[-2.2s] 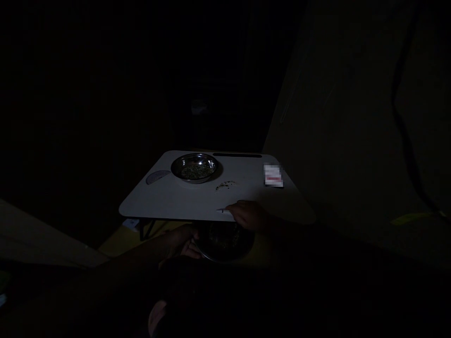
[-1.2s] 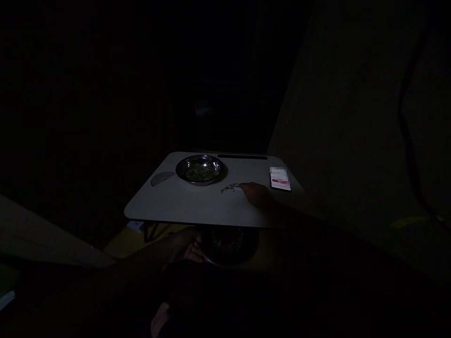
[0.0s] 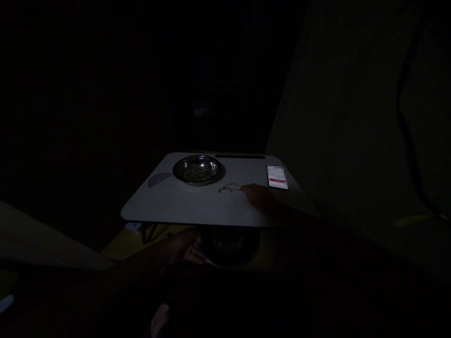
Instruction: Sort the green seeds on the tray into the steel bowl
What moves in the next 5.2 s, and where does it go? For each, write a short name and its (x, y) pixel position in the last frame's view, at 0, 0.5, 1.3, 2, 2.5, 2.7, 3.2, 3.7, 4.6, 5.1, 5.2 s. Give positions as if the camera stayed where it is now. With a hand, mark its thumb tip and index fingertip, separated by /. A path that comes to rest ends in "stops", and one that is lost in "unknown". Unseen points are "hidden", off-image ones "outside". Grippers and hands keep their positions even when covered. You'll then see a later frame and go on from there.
small knife: (240, 189) (240, 192) (235, 192) (233, 199) (228, 206) (226, 210) (223, 215) (226, 213) (238, 190) stops
steel bowl with green seeds: (228, 246) (228, 245) (226, 245) (228, 245) (229, 245) (228, 243) (228, 243) (228, 244) (220, 243) stops
right hand: (249, 193)/(241, 188) (250, 196)/(242, 192) (244, 197)/(236, 192) (241, 203)/(235, 199) (236, 211)/(230, 207) (234, 215)/(228, 212) (231, 218)/(226, 215) (234, 218)/(227, 214) (243, 194)/(240, 190) stops

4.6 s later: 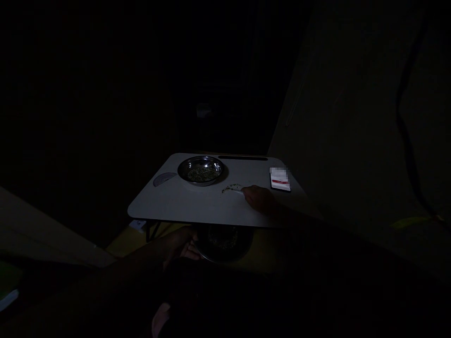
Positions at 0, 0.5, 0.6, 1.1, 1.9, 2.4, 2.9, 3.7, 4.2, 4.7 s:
small knife: (240, 191) (240, 188) (240, 189) (240, 192) (233, 203) (229, 216) (226, 220) (231, 193) (237, 190) (233, 194)
steel bowl with green seeds: (223, 241) (223, 243) (224, 243) (227, 242) (234, 242) (233, 242) (230, 242) stops
left hand: (200, 238)/(203, 240) (198, 240)/(202, 240) (199, 240)/(203, 240) (203, 239)/(206, 241) (210, 238)/(212, 241) (210, 238)/(213, 240) (208, 238)/(211, 240) (200, 240)/(204, 242) stops
right hand: (246, 195)/(242, 191) (248, 193)/(242, 189) (249, 193)/(242, 189) (248, 196)/(242, 193) (241, 209)/(234, 206) (237, 223)/(230, 219) (236, 226)/(229, 222) (236, 198)/(231, 195) (244, 194)/(239, 191) (240, 198)/(235, 194)

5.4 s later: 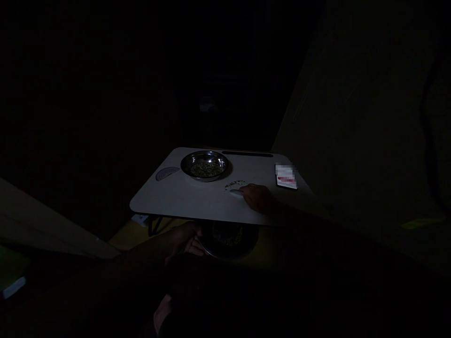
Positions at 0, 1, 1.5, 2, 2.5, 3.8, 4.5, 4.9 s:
small knife: (238, 192) (235, 189) (233, 196) (230, 207) (233, 220) (238, 186) (245, 183) (248, 184)
right hand: (244, 196)/(240, 192) (244, 194)/(235, 190) (243, 199)/(235, 196) (241, 212)/(232, 209) (243, 228)/(234, 224) (246, 191)/(239, 187) (253, 189)/(246, 184) (256, 189)/(249, 184)

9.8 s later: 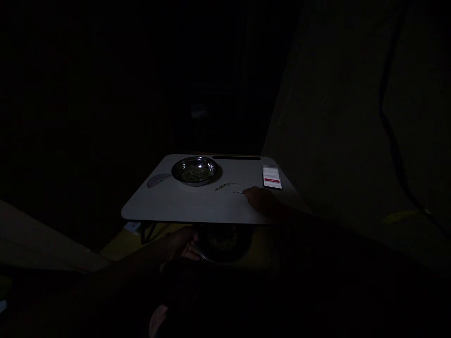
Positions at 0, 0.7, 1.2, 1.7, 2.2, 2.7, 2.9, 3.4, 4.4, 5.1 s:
small knife: (240, 192) (233, 204) (218, 219) (228, 198) (224, 192) (225, 190) (226, 190) (230, 188) (241, 189) (229, 190)
right hand: (250, 197)/(244, 193) (238, 211)/(232, 206) (226, 227)/(218, 221) (236, 204)/(229, 200) (229, 197)/(227, 195) (231, 194)/(227, 191) (232, 194)/(228, 191) (237, 193)/(232, 189) (247, 193)/(242, 190) (236, 195)/(230, 192)

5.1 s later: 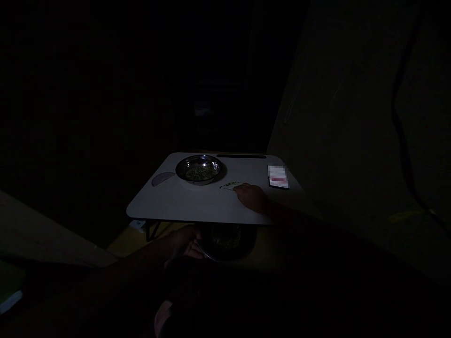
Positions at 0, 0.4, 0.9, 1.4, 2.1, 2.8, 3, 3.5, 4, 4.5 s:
small knife: (233, 189) (238, 186) (239, 187) (236, 186) (237, 186) (236, 186) (235, 186) (234, 189) (229, 197) (227, 204)
right hand: (240, 194)/(234, 191) (244, 191)/(239, 187) (246, 192)/(241, 188) (242, 191)/(238, 188) (243, 191)/(238, 186) (241, 191)/(236, 187) (241, 191)/(236, 187) (242, 195)/(236, 191) (238, 202)/(231, 199) (237, 210)/(229, 207)

